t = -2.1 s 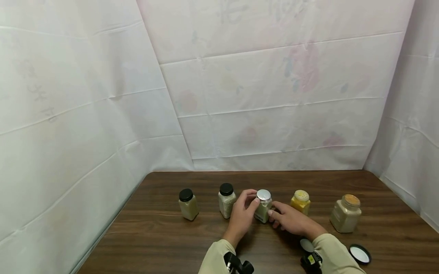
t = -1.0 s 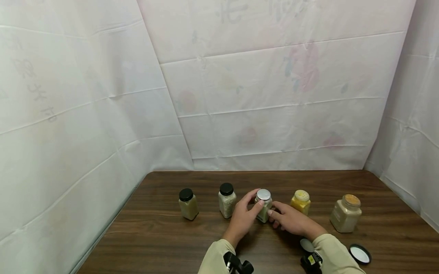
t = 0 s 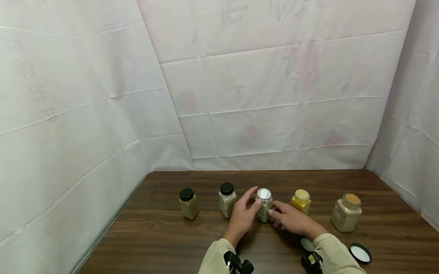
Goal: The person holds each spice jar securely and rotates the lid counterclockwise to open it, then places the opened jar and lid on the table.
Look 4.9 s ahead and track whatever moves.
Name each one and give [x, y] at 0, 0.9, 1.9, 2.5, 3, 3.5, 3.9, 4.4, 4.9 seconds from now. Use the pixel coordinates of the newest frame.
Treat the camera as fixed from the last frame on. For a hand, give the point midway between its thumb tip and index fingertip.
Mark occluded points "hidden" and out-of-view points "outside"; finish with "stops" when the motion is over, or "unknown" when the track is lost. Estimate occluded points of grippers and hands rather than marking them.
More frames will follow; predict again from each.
silver metal jar lid: [264, 194] [264, 193] [264, 194] [264, 193] [264, 193] [264, 193] [262, 191] [257, 192] [253, 207]
left hand: [254, 193] [253, 195] [256, 194] [253, 195] [256, 194] [257, 195] [256, 193] [252, 194] [248, 209]

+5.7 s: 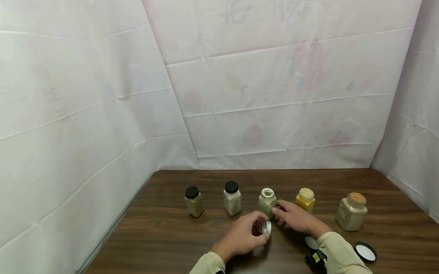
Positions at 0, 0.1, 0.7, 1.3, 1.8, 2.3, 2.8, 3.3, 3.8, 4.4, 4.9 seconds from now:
silver metal jar lid: [267, 227] [268, 230] [271, 235] [273, 237] [274, 239] [269, 239] stops
left hand: [265, 229] [267, 232] [270, 236] [271, 241] [267, 232] [238, 212] [217, 200] [216, 197] stops
right hand: [266, 210] [266, 210] [266, 210] [266, 209] [267, 211] [268, 212] [266, 218] [263, 218] [251, 222] [237, 225] [232, 219]

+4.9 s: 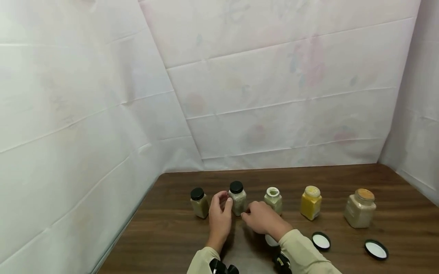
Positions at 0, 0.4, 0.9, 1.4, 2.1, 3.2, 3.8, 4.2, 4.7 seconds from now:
left hand: [223, 196] [221, 195] [220, 195] [221, 190] [226, 190] stops
right hand: [238, 219] [239, 208] [236, 202] stops

